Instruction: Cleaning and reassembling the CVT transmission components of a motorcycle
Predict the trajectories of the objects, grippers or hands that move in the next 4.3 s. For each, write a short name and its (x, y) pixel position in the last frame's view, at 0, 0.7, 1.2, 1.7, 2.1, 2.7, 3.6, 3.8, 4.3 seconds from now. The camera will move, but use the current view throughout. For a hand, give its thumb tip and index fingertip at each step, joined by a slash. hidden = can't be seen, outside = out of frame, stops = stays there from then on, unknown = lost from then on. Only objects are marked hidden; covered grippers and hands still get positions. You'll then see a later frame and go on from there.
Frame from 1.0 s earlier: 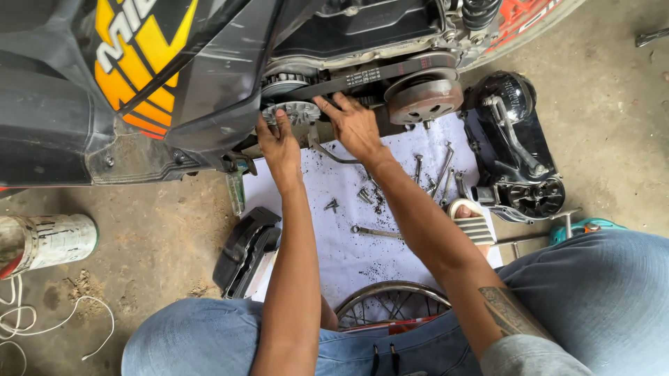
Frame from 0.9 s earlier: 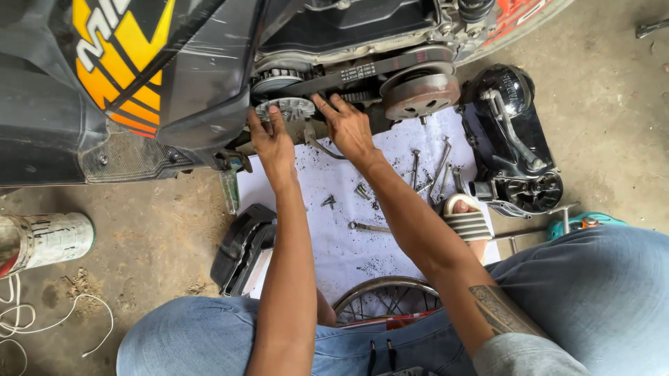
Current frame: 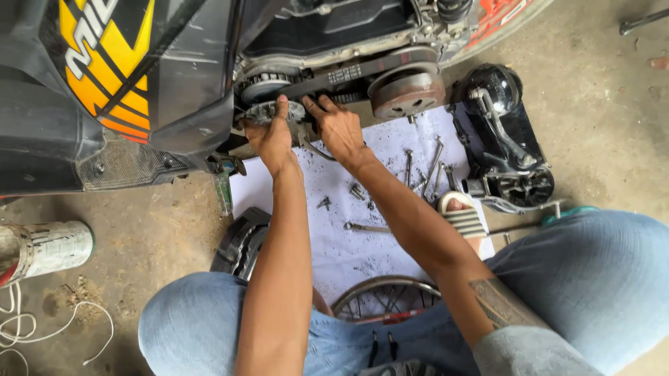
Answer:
black rag: hidden (366, 143) (366, 143) (366, 143) (347, 155) (324, 139) (320, 142) stops
right hand: (320, 115)/(303, 97) (320, 117)/(303, 97) (320, 118)/(303, 100) (319, 118)/(299, 103) (315, 115)/(308, 113) (320, 100)/(309, 105) (300, 98)/(302, 98) (299, 95)/(299, 93) (305, 99)/(302, 95)

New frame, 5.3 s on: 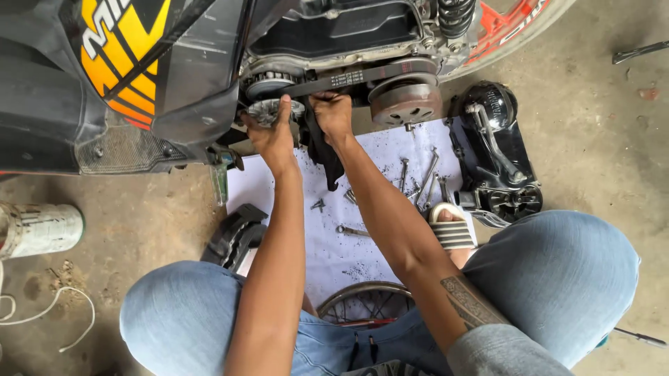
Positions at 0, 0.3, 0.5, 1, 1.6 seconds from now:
black rag: (322, 148) (320, 140) (332, 137) (370, 127) (338, 144)
finned silver pulley disc: (276, 111) (268, 111) (269, 122) (263, 123) (285, 116)
left hand: (287, 93)/(244, 111) (280, 96)/(234, 107) (275, 99)/(231, 114) (247, 107)/(222, 111) (241, 115)/(245, 113)
right hand: (313, 93)/(310, 94) (317, 103)/(314, 102) (346, 133)/(346, 131) (400, 109)/(397, 98) (348, 120)/(348, 119)

